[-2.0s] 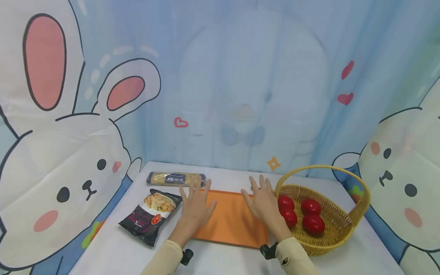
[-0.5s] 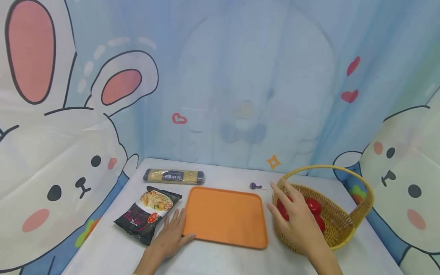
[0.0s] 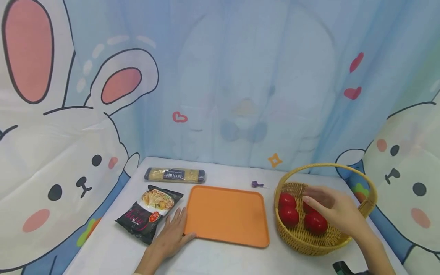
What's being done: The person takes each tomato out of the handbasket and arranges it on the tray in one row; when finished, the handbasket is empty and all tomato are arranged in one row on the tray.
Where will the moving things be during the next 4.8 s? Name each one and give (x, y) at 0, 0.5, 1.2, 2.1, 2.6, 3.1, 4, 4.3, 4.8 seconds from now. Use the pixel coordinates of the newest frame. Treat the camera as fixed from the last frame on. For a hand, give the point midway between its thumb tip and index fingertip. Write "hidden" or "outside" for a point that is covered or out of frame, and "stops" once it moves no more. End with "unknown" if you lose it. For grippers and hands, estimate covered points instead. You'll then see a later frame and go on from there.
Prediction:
red tomato: (287, 202) (287, 202) (287, 201) (287, 201) (290, 192) (295, 196) (233, 211) (219, 209) (204, 208)
right hand: (312, 193) (300, 186) (295, 193) (293, 197) (294, 187) (301, 189) (243, 204) (228, 202) (214, 201)

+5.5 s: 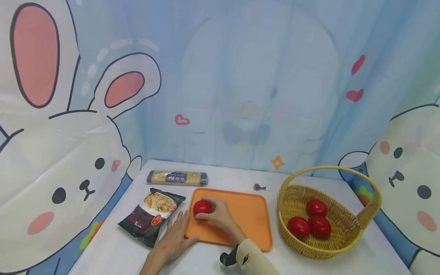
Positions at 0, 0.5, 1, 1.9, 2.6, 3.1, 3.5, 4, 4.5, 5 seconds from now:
red tomato: (316, 209) (316, 209) (316, 209) (316, 209) (310, 207) (308, 207) (307, 207) (304, 201) (303, 199) (297, 202)
right hand: (212, 204) (218, 201) (256, 209) (322, 191) (320, 197) (315, 199) (315, 200) (312, 194) (310, 192) (305, 195)

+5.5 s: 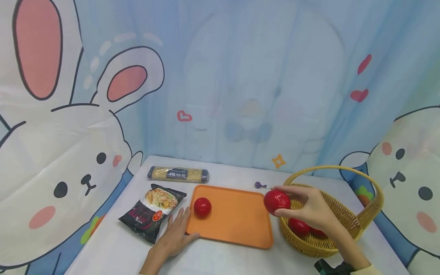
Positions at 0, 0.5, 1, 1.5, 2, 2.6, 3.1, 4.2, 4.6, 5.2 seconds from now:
red tomato: (277, 202) (247, 204) (228, 209) (223, 210) stops
red tomato: (298, 225) (298, 225) (298, 225) (298, 225) (298, 225) (298, 225) (298, 225) (298, 225) (298, 225) (300, 211)
right hand: (285, 197) (255, 200) (237, 204) (233, 205) (231, 202) (235, 200) (254, 201) (306, 189) (302, 192) (299, 206)

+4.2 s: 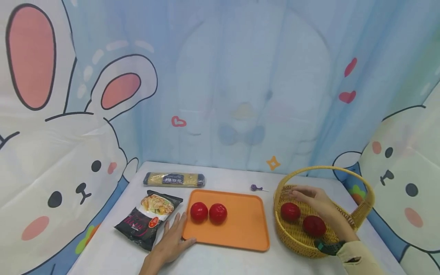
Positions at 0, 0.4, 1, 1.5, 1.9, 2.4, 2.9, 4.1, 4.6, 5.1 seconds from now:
red tomato: (290, 212) (290, 212) (291, 211) (289, 212) (288, 210) (289, 207) (288, 212) (250, 213) (240, 216) (239, 215)
right hand: (301, 189) (297, 193) (294, 206) (296, 204) (296, 202) (295, 200) (291, 205) (256, 206) (248, 208) (247, 207)

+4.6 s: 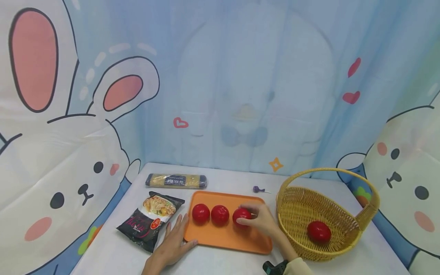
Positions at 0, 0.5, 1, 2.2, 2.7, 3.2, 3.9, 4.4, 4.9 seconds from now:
red tomato: (319, 232) (319, 232) (319, 232) (319, 232) (319, 232) (319, 231) (316, 230) (311, 222) (308, 226)
right hand: (250, 210) (249, 209) (248, 208) (266, 216) (312, 216) (322, 222) (322, 224) (318, 216) (313, 221)

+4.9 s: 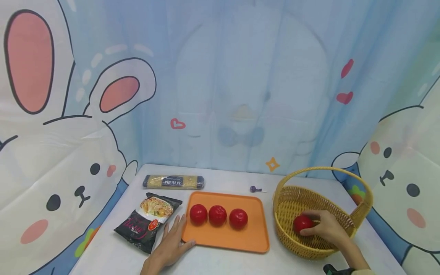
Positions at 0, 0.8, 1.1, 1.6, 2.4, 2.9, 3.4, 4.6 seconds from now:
red tomato: (304, 225) (304, 225) (303, 224) (300, 220) (289, 223) (262, 219) (258, 217) (258, 220)
right hand: (309, 219) (310, 218) (309, 218) (306, 214) (294, 215) (271, 210) stops

